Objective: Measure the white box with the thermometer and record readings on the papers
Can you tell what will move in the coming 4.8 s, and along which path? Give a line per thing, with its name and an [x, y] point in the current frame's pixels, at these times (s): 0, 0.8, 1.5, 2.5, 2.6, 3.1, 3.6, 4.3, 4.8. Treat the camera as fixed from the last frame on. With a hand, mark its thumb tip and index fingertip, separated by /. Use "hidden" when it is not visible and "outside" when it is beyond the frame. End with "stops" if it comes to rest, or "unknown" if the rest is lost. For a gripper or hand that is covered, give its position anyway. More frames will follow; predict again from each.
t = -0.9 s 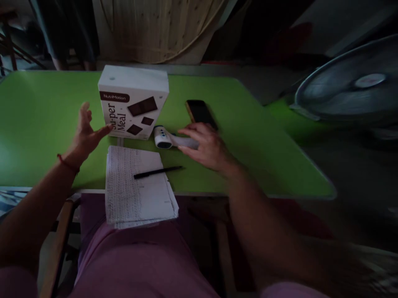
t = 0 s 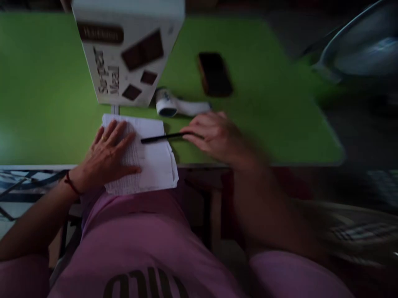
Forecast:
black pen: [169, 137] [214, 119] [195, 130] [192, 130] [191, 130] [189, 131] [189, 131] [192, 131] [196, 128]
left hand: [137, 171]/[134, 137] [150, 174]/[145, 141] [134, 157]/[139, 146] [142, 167]/[139, 150] stops
right hand: [181, 138]/[177, 140] [178, 115]/[188, 118] [152, 128]/[153, 131] [149, 130]/[151, 133] [149, 129]/[152, 132] [149, 131]/[151, 134] [151, 130]/[152, 134] [150, 128]/[153, 132] [153, 127]/[157, 132]

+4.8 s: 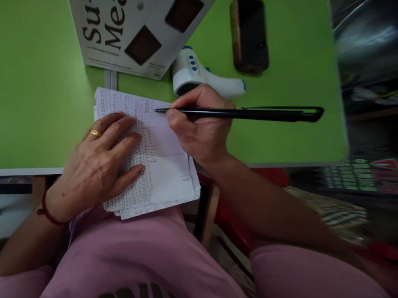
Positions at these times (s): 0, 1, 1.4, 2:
black pen: [239, 113] [230, 115] [261, 128] [209, 109]
left hand: [146, 169]/[144, 143] [146, 169]/[143, 143] [146, 167]/[141, 142] [141, 160]/[139, 137]
right hand: [167, 108]/[173, 115] [168, 109]/[168, 117] [184, 108]/[182, 109] [223, 118]/[218, 117]

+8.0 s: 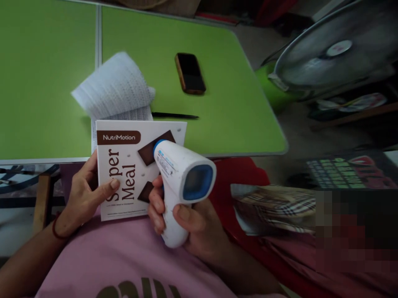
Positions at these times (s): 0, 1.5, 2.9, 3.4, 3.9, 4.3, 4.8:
white Super Meal box: [137, 168] hidden outside outside outside outside outside
white and blue infrared thermometer: [180, 186] [187, 91] [172, 91] stops
stack of written papers: [118, 99] [118, 99] [120, 130] [118, 142] [119, 146] stops
right hand: [173, 207]/[159, 196] [180, 112]/[187, 90] [131, 69]/[131, 71] [139, 156]/[128, 141] [135, 165]/[125, 146] [134, 164]/[124, 147] [133, 162]/[124, 146]

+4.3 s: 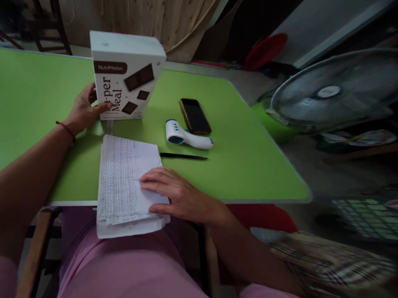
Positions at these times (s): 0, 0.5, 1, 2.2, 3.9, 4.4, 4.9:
white Super Meal box: [126, 76] [144, 79] [158, 78] [145, 83] [89, 84] stops
black pen: [183, 156] [183, 156] [183, 156] [204, 148] [172, 140] [187, 138] [178, 141]
stack of written papers: [132, 187] [132, 187] [132, 187] [132, 187] [132, 187] [145, 180] [147, 179]
left hand: [113, 109]/[109, 90] [128, 110]/[122, 92] [133, 106]/[125, 91] [118, 148]/[114, 139] [85, 122]/[71, 101] [148, 185]/[144, 159] [148, 184]/[144, 159]
right hand: [148, 212]/[138, 191] [147, 210]/[138, 190] [147, 207]/[139, 188] [171, 138]/[179, 139] [151, 134]/[151, 135] [158, 136]/[159, 135] [153, 142]/[155, 144]

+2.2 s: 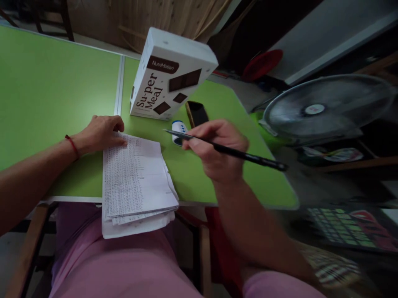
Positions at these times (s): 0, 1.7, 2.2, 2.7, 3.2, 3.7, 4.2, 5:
white Super Meal box: [170, 74] [105, 70] stops
black pen: [227, 150] [184, 139] [200, 139] [190, 141] [187, 142] [189, 141] stops
stack of written papers: [137, 185] [137, 185] [154, 179] [159, 178] stops
left hand: [125, 143]/[121, 133] [94, 113]/[81, 87] [154, 184]/[151, 157] stops
right hand: [190, 137]/[197, 139] [162, 132]/[161, 133] [169, 135]/[170, 134] [163, 140]/[164, 143] stops

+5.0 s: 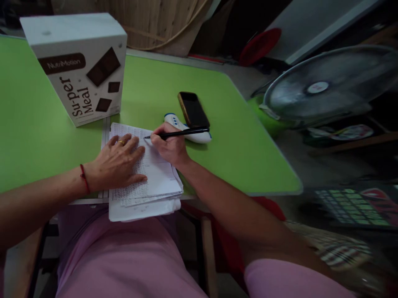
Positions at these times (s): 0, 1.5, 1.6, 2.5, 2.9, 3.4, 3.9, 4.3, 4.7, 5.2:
white Super Meal box: [81, 70] [81, 70] [81, 70] [81, 70] [77, 65] [103, 61] [131, 90] [133, 100] stops
white and blue infrared thermometer: [185, 129] [185, 129] [185, 129] [185, 129] [175, 127] [184, 94] [167, 148] [169, 109] [160, 110] [162, 110]
black pen: [177, 133] [181, 132] [180, 132] [160, 156] [142, 173] stops
left hand: [144, 177]/[141, 153] [143, 177]/[141, 152] [143, 177]/[141, 153] [133, 157]/[135, 146] [79, 64]/[79, 45] [99, 91]/[100, 83] [123, 112]/[124, 108] [126, 124]/[128, 117] [125, 128]/[133, 120] [125, 128]/[133, 120]
right hand: [152, 135]/[153, 138] [154, 133]/[156, 137] [154, 133]/[155, 137] [158, 140]/[151, 142] [180, 138]/[179, 123] [164, 113]/[160, 104] [149, 154]/[147, 150] [150, 117]/[145, 115] [142, 112]/[142, 119] [142, 113]/[144, 120]

